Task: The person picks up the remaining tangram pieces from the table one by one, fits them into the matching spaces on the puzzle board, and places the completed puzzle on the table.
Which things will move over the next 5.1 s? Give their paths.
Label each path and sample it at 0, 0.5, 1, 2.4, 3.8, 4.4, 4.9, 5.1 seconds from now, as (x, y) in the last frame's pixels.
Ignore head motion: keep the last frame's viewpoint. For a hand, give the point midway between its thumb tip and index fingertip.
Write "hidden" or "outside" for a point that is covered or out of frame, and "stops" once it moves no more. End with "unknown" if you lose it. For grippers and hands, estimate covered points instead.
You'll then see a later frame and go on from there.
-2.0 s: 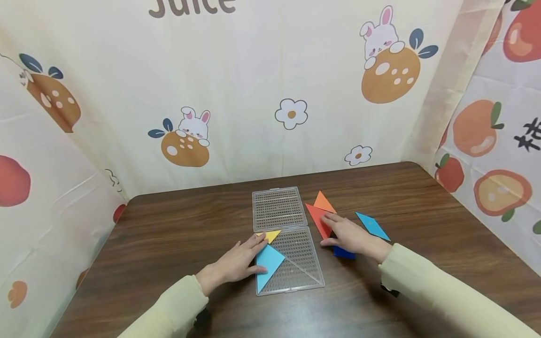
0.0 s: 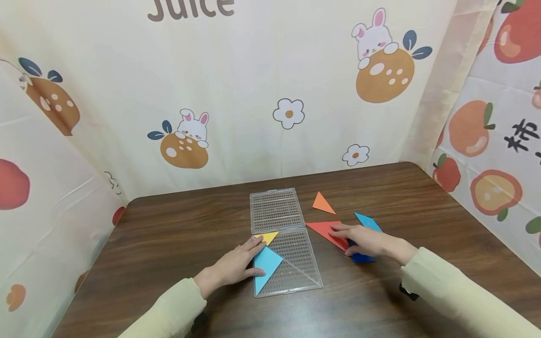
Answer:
dark blue square piece: (362, 254) (367, 253) (373, 252) stops
right hand: (339, 246) (345, 249) (340, 235) (338, 237) (341, 235) (343, 233) (346, 229) (346, 229)

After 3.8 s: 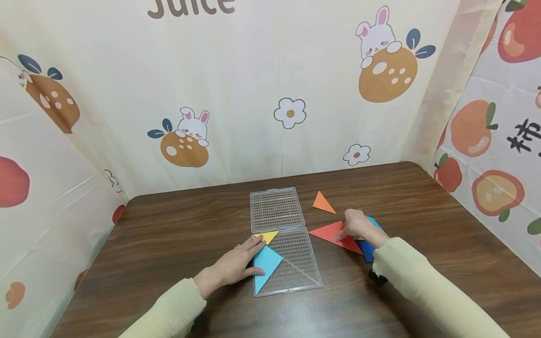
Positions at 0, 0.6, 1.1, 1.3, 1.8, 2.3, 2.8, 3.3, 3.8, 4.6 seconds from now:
large red triangle piece: (337, 236) (337, 234) (337, 232) (338, 233) (341, 234) (340, 236) (330, 245) (318, 253) (304, 261) (289, 274)
right hand: (341, 234) (343, 233) (346, 228) (346, 228) (349, 229) (349, 230) (337, 237) (323, 244) (308, 251) (295, 262)

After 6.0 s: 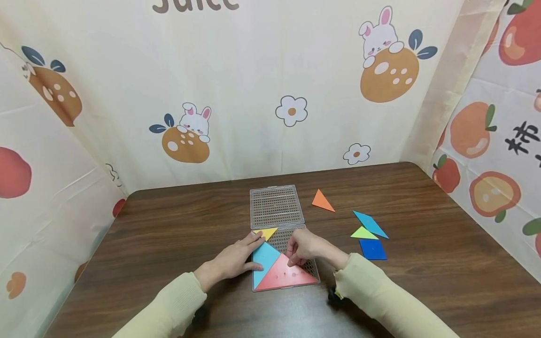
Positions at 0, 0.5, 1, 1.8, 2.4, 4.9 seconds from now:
right hand: (290, 265) (289, 266) (290, 266) (289, 268) (293, 264) (374, 227)

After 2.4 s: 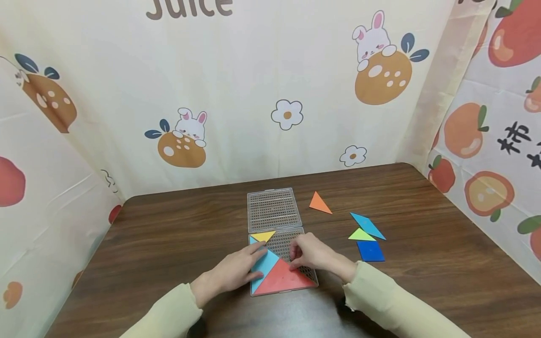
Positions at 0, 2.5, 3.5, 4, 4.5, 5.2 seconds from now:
left hand: (266, 266) (276, 288) stops
right hand: (291, 267) (371, 229) (369, 230) (369, 227) stops

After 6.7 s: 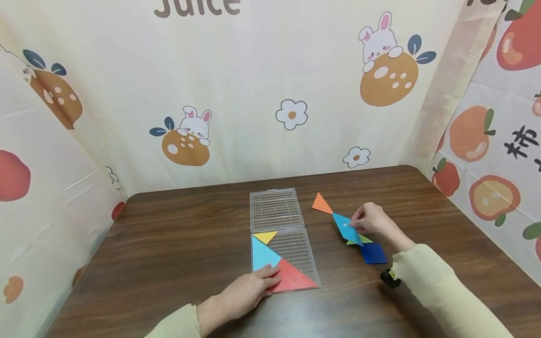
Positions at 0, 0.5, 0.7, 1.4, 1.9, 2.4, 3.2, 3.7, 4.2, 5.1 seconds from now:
teal parallelogram piece: (347, 229) (335, 234) (330, 236) (318, 246) (312, 253) (307, 255) (305, 259) stops
right hand: (353, 227) (341, 232) (337, 234) (324, 243) (317, 250) (313, 254) (311, 257) (312, 260) stops

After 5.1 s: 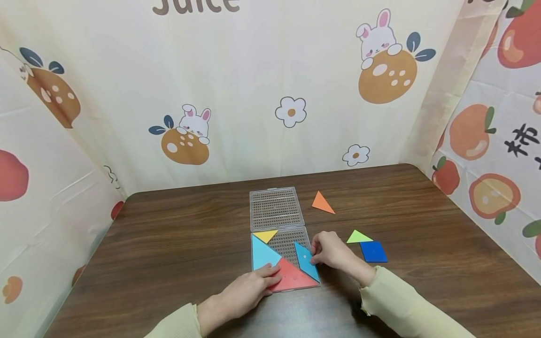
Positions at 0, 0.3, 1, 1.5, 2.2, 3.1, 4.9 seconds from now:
right hand: (313, 261) (309, 263) (304, 266) (304, 267) (312, 265) (351, 258) (374, 256)

